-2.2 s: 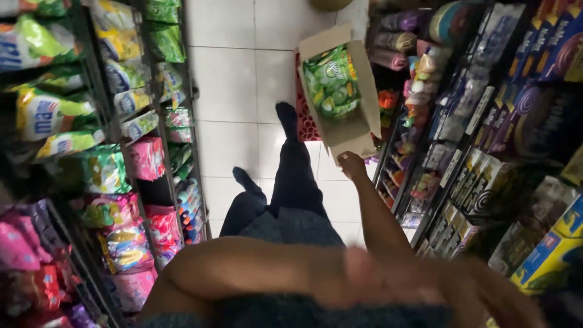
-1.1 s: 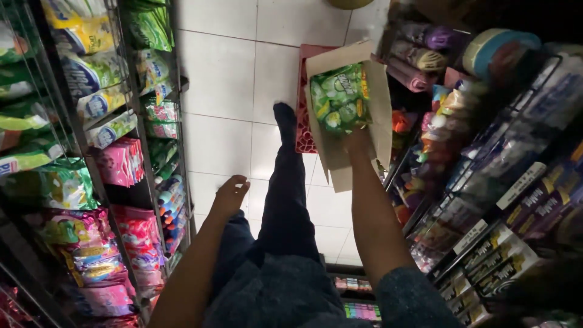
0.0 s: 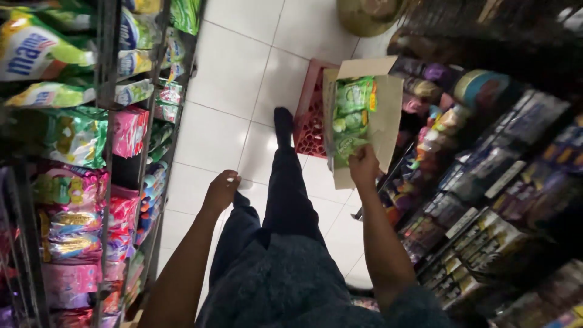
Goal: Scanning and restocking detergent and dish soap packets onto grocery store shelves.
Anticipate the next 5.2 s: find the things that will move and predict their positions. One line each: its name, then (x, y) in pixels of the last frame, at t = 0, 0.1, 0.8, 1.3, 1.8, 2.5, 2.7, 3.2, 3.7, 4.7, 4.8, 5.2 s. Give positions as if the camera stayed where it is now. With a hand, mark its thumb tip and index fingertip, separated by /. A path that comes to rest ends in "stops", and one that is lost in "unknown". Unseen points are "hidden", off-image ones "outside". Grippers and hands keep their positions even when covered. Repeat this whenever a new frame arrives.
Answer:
light green Ekonomi dish soap pouch: (348, 149) (345, 144) (277, 196) (185, 215) (131, 295) outside outside outside outside outside outside outside
left hand: (239, 178)/(236, 174) (242, 175)/(239, 170) (252, 230)/(272, 187) (172, 227)/(192, 205) (98, 308)/(125, 291) outside outside outside outside outside outside outside
right hand: (353, 155)/(358, 149) (349, 156)/(353, 152) (309, 177)/(307, 155) (210, 257)/(200, 234) (161, 290)/(137, 293) outside outside outside outside outside outside outside

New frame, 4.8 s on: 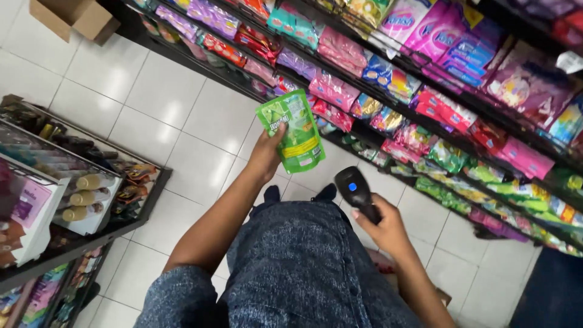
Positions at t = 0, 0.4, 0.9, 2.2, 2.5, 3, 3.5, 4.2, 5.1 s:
light green Ekonomi dish soap pouch: (291, 131) (305, 137) (305, 135) (415, 200) (399, 225) (482, 250) outside outside outside
black handheld barcode scanner: (357, 192) (353, 197) (398, 161) (496, 64) (496, 64) (496, 64) hidden hidden hidden
left hand: (282, 124)/(289, 120) (297, 129)/(307, 129) (294, 123)/(308, 125) (391, 203)/(396, 189) (421, 212)/(419, 215) (510, 256)/(508, 257) outside outside outside
right hand: (354, 213)/(361, 201) (348, 216)/(352, 212) (392, 189)/(404, 162) (376, 209)/(385, 194) (372, 233)/(380, 219) (443, 248)/(463, 235) outside outside outside

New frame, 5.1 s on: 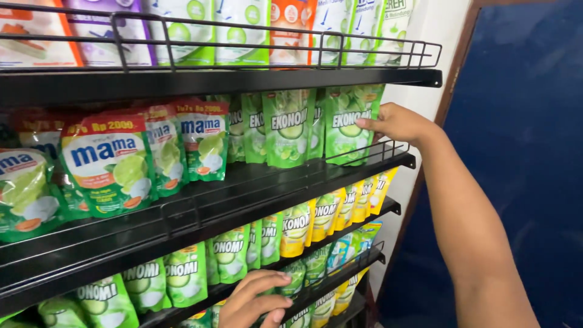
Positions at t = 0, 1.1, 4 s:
light green Ekonomi dish soap pouch: (352, 124) (380, 126) hidden
left hand: (286, 307)/(286, 301) (157, 307)/(146, 294) outside
right hand: (357, 122)/(362, 134) (396, 134)/(393, 136) outside

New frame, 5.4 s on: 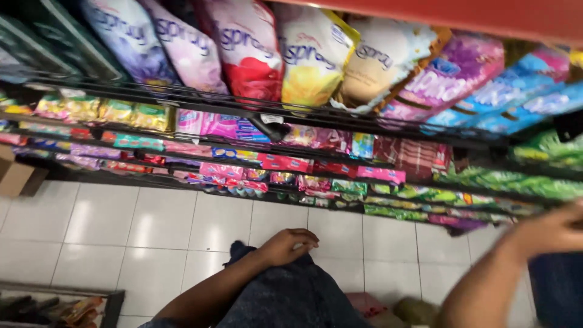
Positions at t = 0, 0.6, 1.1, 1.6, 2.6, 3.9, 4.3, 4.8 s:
left hand: (311, 250)/(315, 249) (308, 258)/(312, 259) (343, 311)/(345, 310) outside outside outside outside outside
right hand: (570, 210)/(573, 213) (319, 322)/(323, 319) outside outside outside outside outside outside

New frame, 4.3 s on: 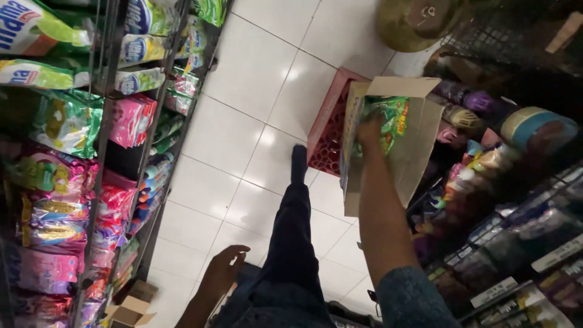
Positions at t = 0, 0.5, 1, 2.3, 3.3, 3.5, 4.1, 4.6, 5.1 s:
dark green Sunlight dish soap pouch: (372, 117) (370, 145) (221, 305) outside outside outside outside outside outside
left hand: (246, 255)/(248, 250) (244, 266)/(249, 259) outside/(207, 301) outside outside outside outside outside outside
right hand: (355, 123)/(371, 108) (381, 161)/(387, 157) (243, 289)/(246, 285) outside outside outside outside outside outside

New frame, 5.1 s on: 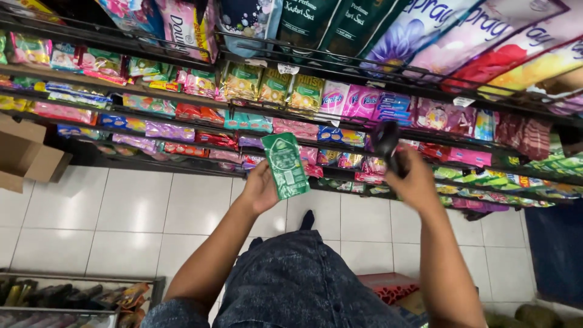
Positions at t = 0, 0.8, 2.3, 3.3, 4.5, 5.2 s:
black handheld barcode scanner: (388, 146) (418, 110) stops
dark green Sunlight dish soap pouch: (286, 165) (305, 171) (475, 274) outside outside outside
left hand: (270, 156)/(295, 157) (306, 186)/(297, 163) (467, 272)/(466, 262) outside outside (566, 204)/(567, 198)
right hand: (384, 171)/(397, 144) (335, 185)/(338, 168) (468, 282)/(470, 272) outside outside outside

